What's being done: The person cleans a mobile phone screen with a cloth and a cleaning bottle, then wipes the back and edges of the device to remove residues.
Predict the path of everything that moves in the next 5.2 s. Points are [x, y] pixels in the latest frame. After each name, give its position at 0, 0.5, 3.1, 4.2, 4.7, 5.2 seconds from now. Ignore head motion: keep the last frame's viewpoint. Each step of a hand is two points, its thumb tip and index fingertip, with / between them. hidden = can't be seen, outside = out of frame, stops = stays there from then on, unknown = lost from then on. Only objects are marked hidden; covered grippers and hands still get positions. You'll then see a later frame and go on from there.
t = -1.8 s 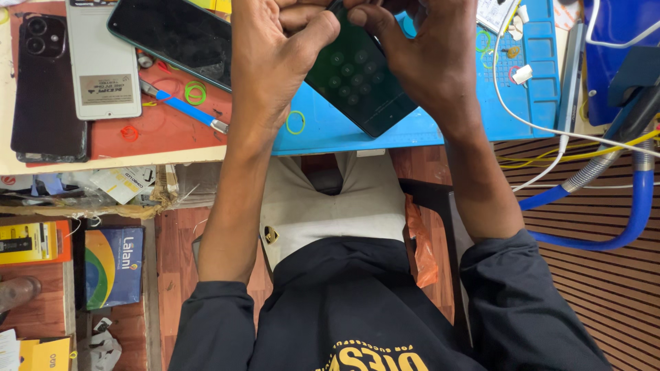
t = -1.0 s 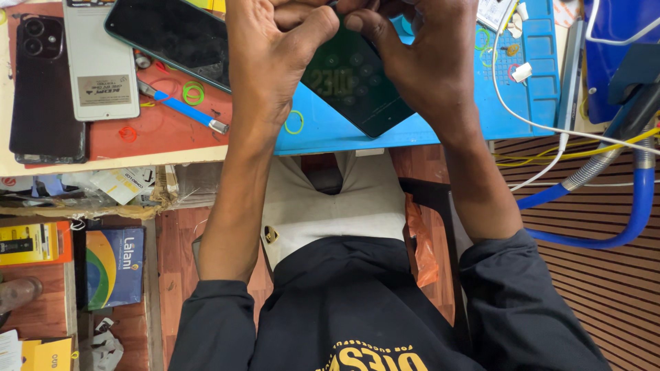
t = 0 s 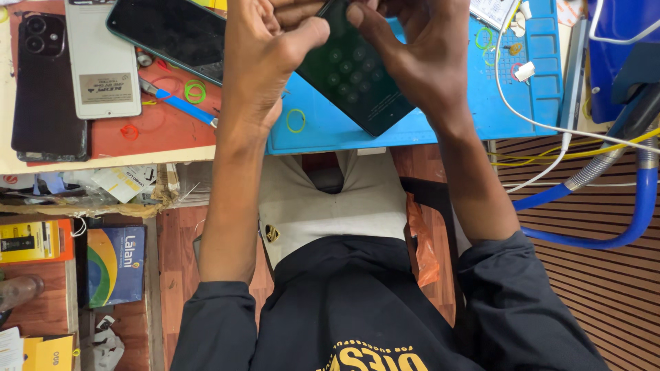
teal-green smartphone with round camera module: [353, 65] [354, 71] [341, 82] [335, 80] stops
left hand: [322, 24]/outside [333, 36]/outside [304, 27]/[365, 34] [295, 30]/[359, 32] [293, 29]/[354, 29] [292, 29]/[354, 29]
right hand: [350, 14]/outside [359, 25]/[369, 23] unknown

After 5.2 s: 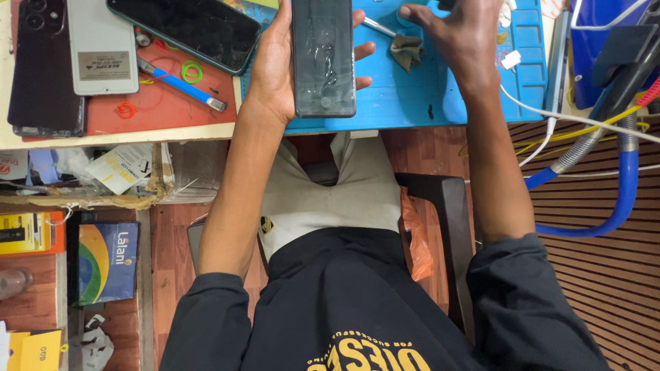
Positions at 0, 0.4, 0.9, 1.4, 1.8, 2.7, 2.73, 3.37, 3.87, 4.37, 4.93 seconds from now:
teal-green smartphone with round camera module: [324, 49] [324, 52] [329, 62] [327, 62] [335, 57] [357, 47] [357, 47] [337, 62] [326, 64] [320, 55] [322, 55]
small grey-beige cleaning cloth: [406, 50] [405, 56] [320, 101] [328, 53] [327, 58] [303, 95] [299, 104] outside [369, 4] [363, 6] [334, 52]
left hand: outside outside/[347, 1] [303, 16]/[351, 19] [309, 9]/[359, 20] [326, 2]/[369, 25] outside/[391, 1] outside [327, 25]/outside [321, 31]/outside [299, 10]/outside [287, 17]/outside
right hand: [417, 11]/outside [406, 50]/[412, 33] [340, 96]/[328, 86] [352, 61]/[331, 53] [357, 66]/[333, 59] [357, 51]/[341, 46] [352, 59]/[336, 58] outside outside [374, 6]/outside unknown

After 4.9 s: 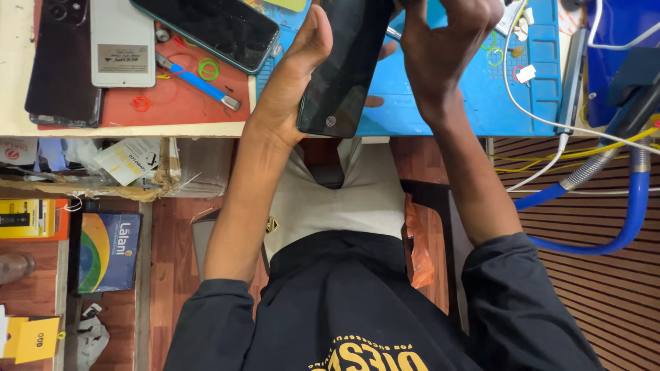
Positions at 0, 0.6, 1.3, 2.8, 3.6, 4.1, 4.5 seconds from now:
teal-green smartphone with round camera module: [345, 62] [332, 43] [331, 39] [349, 68] [348, 88] [353, 83] [363, 71]
small grey-beige cleaning cloth: [358, 59] [328, 99] [327, 97] [374, 9] [368, 27] [382, 12] [389, 26]
left hand: [315, 22]/outside outside [263, 5]/outside [347, 11]/outside [355, 33]/[373, 28] [361, 40]/[375, 10] [412, 88]/[396, 0]

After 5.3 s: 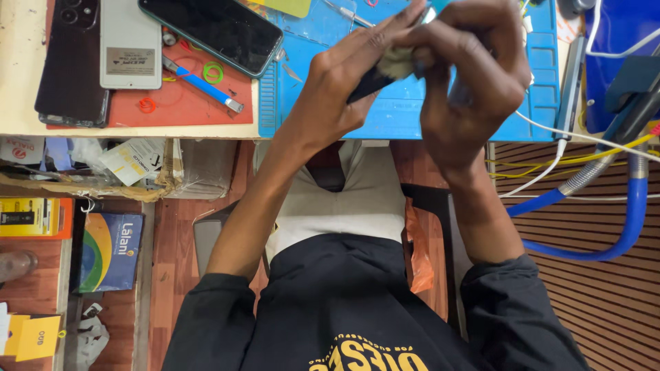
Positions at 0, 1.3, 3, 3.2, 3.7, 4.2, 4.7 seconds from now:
teal-green smartphone with round camera module: [375, 78] [352, 66] [354, 82] [349, 65] [341, 66] [329, 47] [338, 48]
small grey-beige cleaning cloth: [396, 62] [394, 15] hidden [317, 134] [357, 69] [320, 106] [317, 70]
left hand: [391, 82]/[404, 18] [369, 43]/[363, 43] [336, 15]/[388, 49] outside/[377, 28] [303, 1]/[358, 20] outside [269, 13]/[332, 17]
right hand: [427, 40]/[418, 30] [408, 3]/[413, 7] unknown

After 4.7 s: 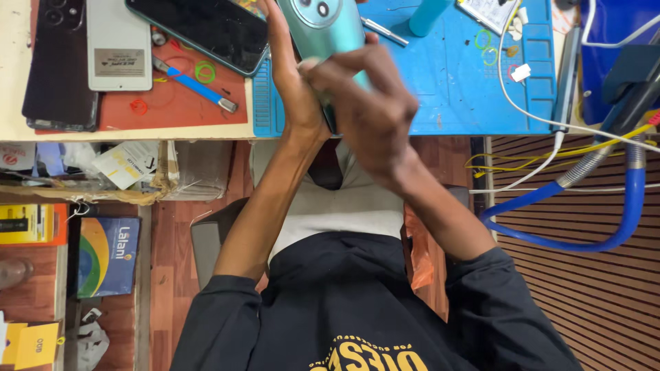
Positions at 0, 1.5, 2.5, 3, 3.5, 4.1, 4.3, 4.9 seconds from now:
teal-green smartphone with round camera module: [332, 46] [343, 77] [345, 78] [353, 83] [358, 83] [333, 72] [345, 79] [320, 62]
small grey-beige cleaning cloth: [311, 70] [371, 54] [341, 68] [350, 33] [345, 70] [340, 109] [361, 31] [328, 95]
left hand: [260, 13]/[326, 15] [291, 32]/[363, 35] [298, 34]/[361, 39] [313, 35]/[377, 39] [316, 49]/[376, 43] [273, 18]/[357, 37] [294, 21]/[371, 52] outside/[339, 19]
right hand: [337, 65]/[328, 54] [376, 48]/[374, 37] [349, 62]/[344, 48] [379, 25]/[358, 14] outside [353, 101]/[340, 100] [367, 44]/[354, 34] [353, 92]/[337, 89]

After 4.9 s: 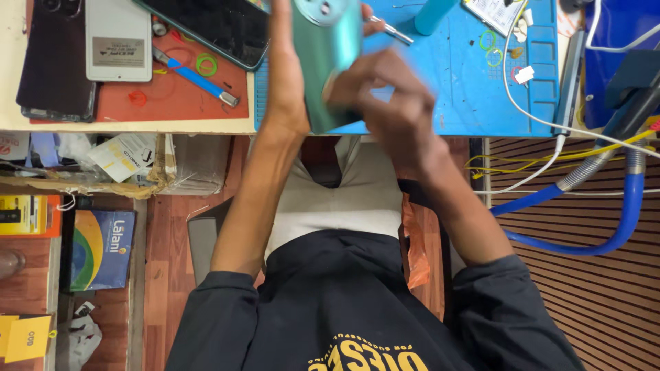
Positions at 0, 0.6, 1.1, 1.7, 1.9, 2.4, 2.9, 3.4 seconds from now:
teal-green smartphone with round camera module: [328, 57] [335, 44] [339, 55] [387, 63] [378, 67] [379, 48] [278, 111] [124, 69]
small grey-beige cleaning cloth: [334, 91] [384, 92] stops
blue-handled utility knife: [195, 78] [195, 78] [195, 78] [195, 78] [195, 78] [195, 78] [195, 78] [274, 50]
left hand: outside/[348, 13] outside/[360, 30] [286, 8]/[342, 30] [394, 126]/[394, 6] [391, 88]/[417, 24] [393, 69]/[417, 39] [293, 128]/[315, 99] [141, 38]/[160, 18]
right hand: [361, 88]/[345, 84] [396, 56]/[392, 38] [376, 85]/[387, 47] [415, 55]/[411, 45] [410, 68]/[406, 49] [392, 56]/[384, 39] [266, 61]/[250, 44] [287, 46]/[287, 40]

